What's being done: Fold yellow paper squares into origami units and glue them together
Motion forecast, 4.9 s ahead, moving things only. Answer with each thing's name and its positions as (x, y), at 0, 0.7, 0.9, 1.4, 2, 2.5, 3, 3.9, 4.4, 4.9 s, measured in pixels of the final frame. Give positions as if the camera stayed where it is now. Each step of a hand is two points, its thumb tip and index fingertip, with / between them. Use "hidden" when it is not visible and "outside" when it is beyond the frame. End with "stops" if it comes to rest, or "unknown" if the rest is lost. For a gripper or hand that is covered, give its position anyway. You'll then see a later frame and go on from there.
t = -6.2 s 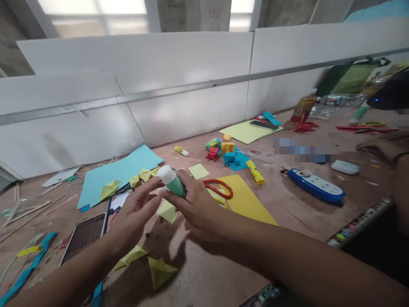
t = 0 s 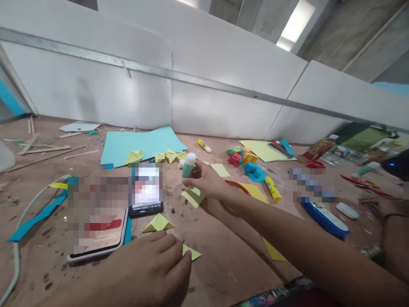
folded yellow origami unit: hidden (165, 216) (167, 204) (197, 190) (192, 198) (183, 204) (179, 208) (179, 216) stops
folded yellow origami unit: (158, 223) (158, 223) (158, 224) (159, 224) (166, 216) (158, 210) (156, 210) (153, 215) stops
right hand: (183, 181)/(185, 168) (181, 196)/(177, 208) (154, 236)/(148, 225) (189, 192)/(198, 192) (188, 201)/(187, 189) (184, 209)/(182, 191) (180, 213)/(177, 198) (179, 215)/(177, 199) stops

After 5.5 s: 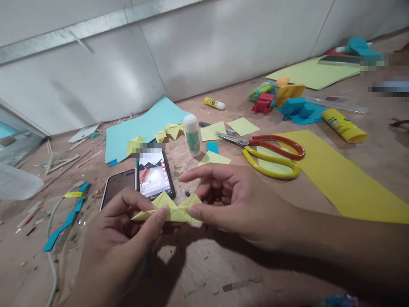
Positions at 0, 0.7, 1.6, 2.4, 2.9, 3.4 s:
folded yellow origami unit: (188, 210) (191, 206) (198, 202) (210, 277) (210, 223) (200, 206)
folded yellow origami unit: (160, 207) (159, 207) (161, 213) (182, 280) (176, 231) (177, 216)
left hand: (179, 206)/(153, 215) (175, 203)/(154, 219) (183, 209)/(175, 195) (138, 304)/(177, 277) (146, 246)/(147, 242) (141, 232)/(131, 204)
right hand: (188, 211)/(177, 184) (178, 217)/(175, 195) (184, 210)/(175, 189) (223, 272)/(207, 259) (212, 215)/(195, 225) (198, 210)/(191, 217)

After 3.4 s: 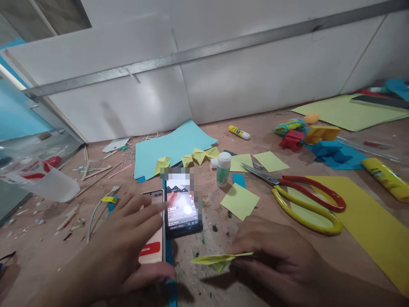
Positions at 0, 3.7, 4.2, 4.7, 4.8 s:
folded yellow origami unit: (237, 256) hidden hidden (237, 237) (235, 237)
folded yellow origami unit: (213, 261) hidden hidden (208, 236) (207, 234)
left hand: (174, 269)/(165, 235) (164, 270)/(176, 203) (170, 270)/(178, 201) (164, 264)/(176, 207) (163, 266)/(175, 214)

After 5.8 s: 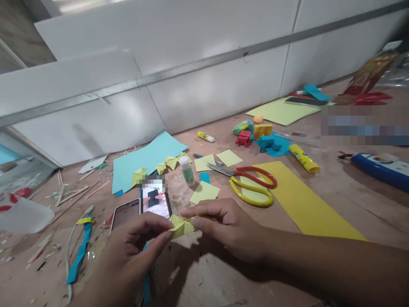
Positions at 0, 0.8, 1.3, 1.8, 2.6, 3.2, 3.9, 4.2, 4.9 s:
folded yellow origami unit: (190, 224) (196, 222) (196, 217) (198, 206) (185, 223) (190, 207) (198, 223) (194, 225) (193, 204)
folded yellow origami unit: (178, 226) (176, 226) (174, 223) (175, 212) (170, 207) (173, 218) (175, 224) (173, 221) (168, 218)
left hand: (173, 229)/(173, 233) (153, 225)/(151, 221) (156, 219)/(159, 212) (188, 216)/(187, 222) (175, 204)/(177, 213) (184, 221)/(182, 216) (176, 221)/(182, 220) (169, 217)/(177, 218) (178, 222)/(172, 210)
right hand: (188, 220)/(178, 216) (185, 219)/(180, 216) (186, 222)/(179, 206) (189, 216)/(182, 195) (184, 231)/(188, 227) (192, 209)/(187, 198) (201, 214)/(199, 227) (199, 220)/(193, 225) (192, 207)/(192, 209)

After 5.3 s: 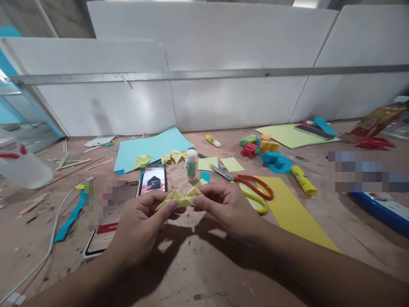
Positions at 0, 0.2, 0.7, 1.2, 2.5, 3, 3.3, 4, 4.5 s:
folded yellow origami unit: (192, 197) (192, 197) (198, 199) (192, 196) (196, 198) (192, 210) (190, 215) (196, 223) (194, 231)
folded yellow origami unit: (172, 199) (171, 200) (174, 196) (173, 196) (173, 200) (170, 201) (170, 199) (173, 211) (173, 214)
left hand: (178, 198)/(180, 204) (178, 199)/(180, 202) (173, 195)/(176, 194) (172, 194)/(169, 188) (178, 198)/(173, 190) (178, 198)/(172, 186) (181, 201)/(170, 185) (181, 207)/(181, 190) (186, 214)/(181, 187)
right hand: (191, 199)/(189, 200) (189, 202)/(189, 200) (197, 202)/(196, 199) (190, 199)/(189, 203) (191, 200)/(190, 198) (191, 206)/(188, 206) (187, 212)/(185, 202) (185, 209)/(184, 207) (184, 214)/(191, 222)

